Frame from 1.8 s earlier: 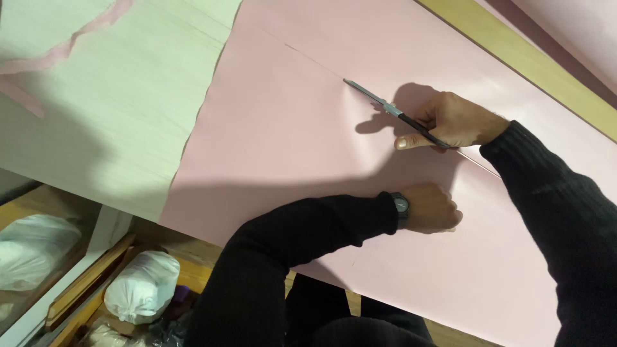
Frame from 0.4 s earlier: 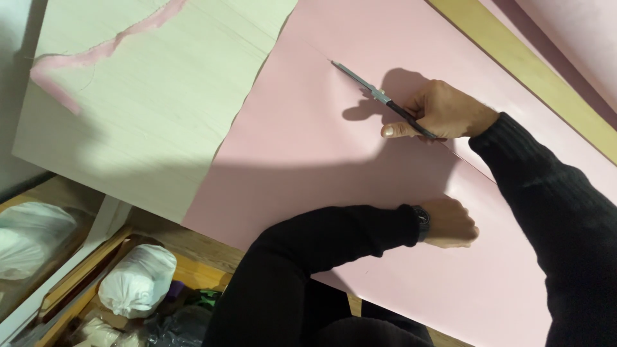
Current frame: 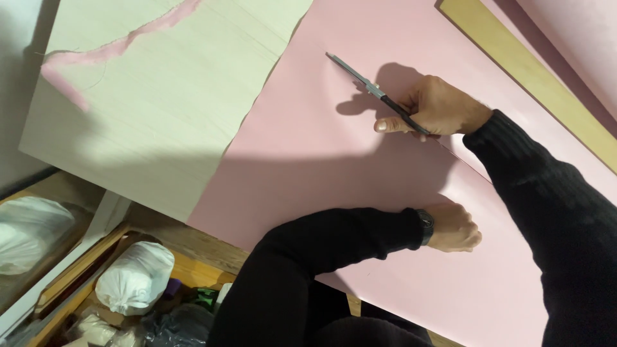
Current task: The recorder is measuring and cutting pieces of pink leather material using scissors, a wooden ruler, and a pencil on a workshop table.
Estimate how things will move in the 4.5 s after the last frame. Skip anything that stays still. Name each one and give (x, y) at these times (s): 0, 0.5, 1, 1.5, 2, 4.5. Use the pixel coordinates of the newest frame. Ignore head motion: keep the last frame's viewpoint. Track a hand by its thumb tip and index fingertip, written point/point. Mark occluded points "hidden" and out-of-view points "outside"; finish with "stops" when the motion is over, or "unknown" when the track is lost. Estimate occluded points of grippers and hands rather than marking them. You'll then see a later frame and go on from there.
large metal scissors with black handles: (376, 92) (362, 82) (312, 26) (554, 245) (430, 326) (430, 315)
long pink leather strip: (376, 188) (376, 188) (376, 188) (457, 291) (505, 294) (497, 287)
left hand: (470, 246)/(454, 235) (474, 245)/(453, 235) (478, 245)/(458, 234) (504, 257)/(493, 250) (399, 242)/(402, 201) unknown
right hand: (379, 131)/(415, 135) (364, 122)/(404, 127) (308, 67)/(345, 77) (518, 263)/(501, 270) (412, 339)/(403, 332) (413, 325)/(404, 339)

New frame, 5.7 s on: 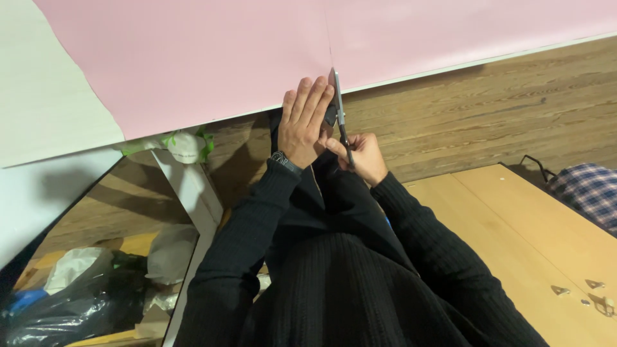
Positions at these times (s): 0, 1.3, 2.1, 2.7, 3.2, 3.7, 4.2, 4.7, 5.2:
large metal scissors with black handles: (340, 116) (338, 89) (334, 58) (334, 36) (324, 10) outside outside outside outside
long pink leather strip: (352, 39) (352, 39) (352, 39) (352, 39) (352, 39) (352, 39) outside outside outside
left hand: (318, 122)/(328, 85) (327, 121)/(329, 94) (330, 133)/(331, 103) (331, 134)/(332, 106) (328, 134)/(332, 103) (326, 133)/(330, 104) (336, 132)/(334, 104) (333, 123)/(338, 92) (332, 125)/(338, 95)
right hand: (329, 142)/(341, 159) (325, 114)/(341, 137) (321, 85)/(332, 109) (318, 63)/(333, 94) (310, 36)/(330, 72) (304, 11)/(324, 50) (302, 5)/(323, 47) (295, 9)/(317, 49) outside/(312, 19)

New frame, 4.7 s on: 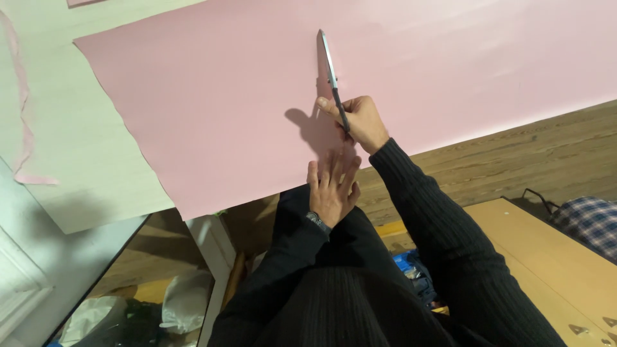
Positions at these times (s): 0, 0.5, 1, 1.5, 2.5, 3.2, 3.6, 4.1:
large metal scissors with black handles: (334, 82) (328, 57) (320, 32) (376, 97) outside (441, 124) (441, 111) (444, 106)
long pink leather strip: (376, 72) (374, 65) (374, 65) (374, 65) (448, 38) (464, 38) stops
pink leather piece with a wavy edge: hidden hidden hidden (207, 114) (225, 115) stops
left hand: (353, 182)/(357, 157) (352, 183)/(356, 158) (352, 186)/(355, 162) (346, 185)/(331, 165) (371, 77)/(334, 50) (398, 52)/(354, 26) (401, 52)/(355, 30) (401, 53)/(358, 33)
right hand: (322, 102)/(340, 128) (316, 77)/(336, 108) (306, 53)/(330, 86) (358, 127)/(366, 140) (503, 33)/outside (440, 143)/(429, 156) (436, 135)/(436, 149) (438, 129)/(439, 145)

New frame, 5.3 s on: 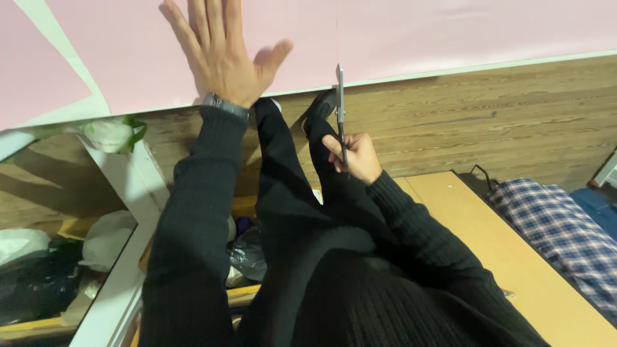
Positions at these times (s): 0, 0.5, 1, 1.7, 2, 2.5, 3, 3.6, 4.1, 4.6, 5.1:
large metal scissors with black handles: (340, 113) (337, 123) (337, 114) (337, 99) (339, 93) (339, 82) (339, 73) (339, 52) (336, 23) outside (321, 7)
left hand: (286, 41)/outside (319, 115)/(327, 81) (316, 115)/(328, 85) (324, 118)/(328, 90) (324, 122)/(326, 94) (326, 127)/(327, 103) (329, 138)/(328, 113) (328, 140)/(330, 116) (329, 142)/(333, 116) (328, 140)/(330, 119) (323, 116)/(306, 87)
right hand: (327, 140)/(334, 162) (324, 144)/(333, 167) (323, 138)/(332, 161) (324, 121)/(333, 148) (324, 115)/(334, 144) (324, 105)/(334, 133) (323, 97)/(335, 125) (322, 77)/(334, 113) (318, 49)/(332, 87) (318, 21)/(332, 65) (305, 33)/(320, 73)

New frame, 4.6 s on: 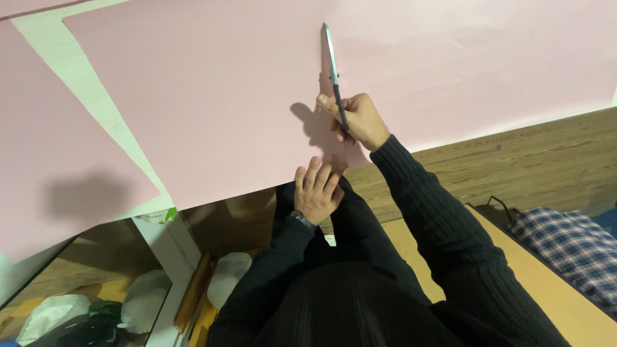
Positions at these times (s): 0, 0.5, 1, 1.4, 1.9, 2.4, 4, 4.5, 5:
large metal scissors with black handles: (335, 77) (321, 85) (318, 63) (316, 52) (314, 38) (317, 18) (471, 45) (368, 61) (471, 97)
long pink leather strip: (362, 72) (362, 72) (362, 72) (362, 72) (362, 72) (362, 72) (362, 72) (488, 18) outside
left hand: (338, 187)/(338, 169) (332, 170)/(315, 149) (330, 135)/(299, 112) (337, 137)/(300, 123) (341, 143)/(303, 115) (335, 143)/(307, 112) unknown
right hand: (321, 99)/(336, 130) (310, 107)/(326, 136) (305, 85)/(319, 115) (304, 74)/(322, 106) (299, 58)/(318, 95) (307, 43)/(323, 77) (434, 59)/(437, 70) (349, 92)/(376, 69) (452, 127)/(457, 112)

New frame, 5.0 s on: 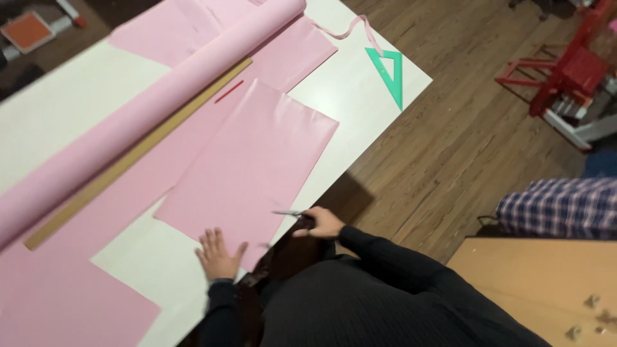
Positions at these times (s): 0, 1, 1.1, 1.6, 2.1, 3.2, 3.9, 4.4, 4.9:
large metal scissors with black handles: (297, 214) (323, 203) (322, 201) (320, 198) (322, 194) (320, 195) (317, 198) (314, 193) (309, 187)
long pink leather strip: (251, 169) (265, 179) (275, 176) stops
left hand: (246, 245)/(216, 228) (256, 219)/(214, 218) (258, 219)/(215, 218) (261, 218)/(217, 218) (261, 216)/(219, 218) (263, 216)/(219, 214) (313, 210)/(299, 191) stops
right hand: (297, 236)/(302, 223) (325, 213)/(335, 227) (324, 213)/(335, 227) (323, 211)/(335, 223) (324, 207)/(338, 217) (323, 209)/(339, 221) (321, 210)/(338, 222) (316, 206)/(332, 218) (310, 198)/(327, 210)

